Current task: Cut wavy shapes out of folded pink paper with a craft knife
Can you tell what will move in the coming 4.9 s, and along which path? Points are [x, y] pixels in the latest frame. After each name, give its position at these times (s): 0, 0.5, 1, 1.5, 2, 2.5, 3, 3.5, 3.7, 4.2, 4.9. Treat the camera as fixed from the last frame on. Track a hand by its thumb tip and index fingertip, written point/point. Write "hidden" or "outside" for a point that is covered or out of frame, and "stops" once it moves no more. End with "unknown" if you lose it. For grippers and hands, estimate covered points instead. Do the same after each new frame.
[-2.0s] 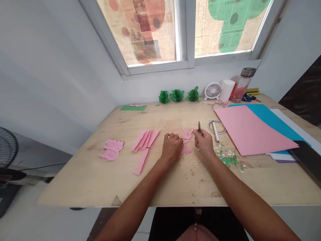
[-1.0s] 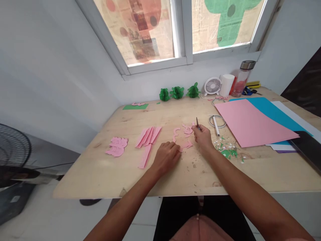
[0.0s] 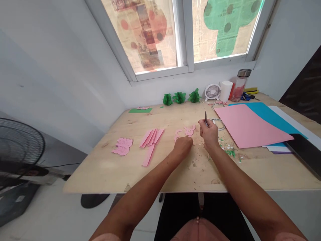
small dark cutting tool: [206, 118] [225, 111] [215, 114] [207, 117] [203, 115] [189, 130] [193, 129] [188, 131] [189, 131] [192, 127] [189, 134]
folded pink paper strip: [148, 155] [148, 155] [148, 155] [148, 155] [148, 155] [149, 152] [155, 158] [176, 133] [179, 131] [183, 125] [174, 124]
left hand: [187, 144]/[189, 147] [220, 142]/[220, 140] [224, 172]/[219, 152] [194, 164]/[190, 150] unknown
right hand: [199, 121]/[201, 124] [215, 110]/[217, 114] [207, 115]/[209, 118] [200, 117]/[202, 120] [195, 118]/[197, 120] [184, 131]/[186, 135] [187, 130]/[189, 134] [183, 133]/[183, 136] [182, 134]/[185, 137] [186, 129]/[189, 131] [188, 127]/[185, 133]

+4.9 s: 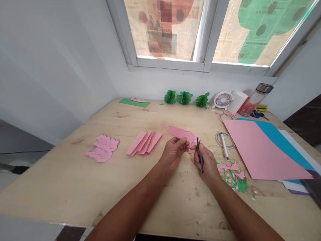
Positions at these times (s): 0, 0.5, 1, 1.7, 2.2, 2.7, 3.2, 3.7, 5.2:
left hand: [188, 139]/[184, 141] [191, 141]/[188, 141] [192, 141]/[190, 142] [192, 141]/[190, 143] [192, 141]/[190, 143] [192, 141]/[190, 143] [192, 141]/[191, 144] [192, 141]/[190, 144] [191, 140]/[190, 153]

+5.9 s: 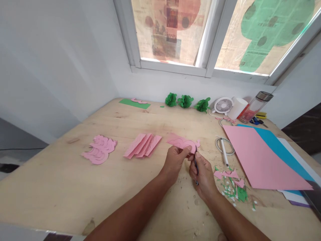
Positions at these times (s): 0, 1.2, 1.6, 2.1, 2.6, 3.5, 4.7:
folded pink paper strip: [182, 143] [184, 140] [184, 140] [184, 139] [185, 138] [187, 139] [188, 140]
left hand: [193, 146]/[191, 160] [190, 145]/[189, 151] [192, 146]/[189, 152] [192, 146]/[191, 150] [191, 146]/[187, 152] stops

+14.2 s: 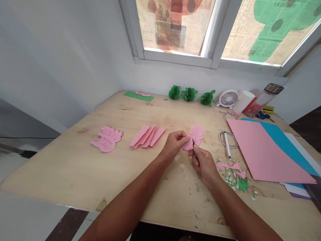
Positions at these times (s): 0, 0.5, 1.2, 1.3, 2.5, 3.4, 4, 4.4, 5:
small dark cutting tool: [195, 151] [194, 152] [194, 152] [194, 152] [197, 151] [201, 159] stops
left hand: [192, 138]/[187, 143] [191, 138]/[187, 143] [191, 139]/[186, 143] [191, 139]/[186, 143] [191, 137]/[188, 143] [196, 142]/[194, 148] [194, 139]/[192, 144] stops

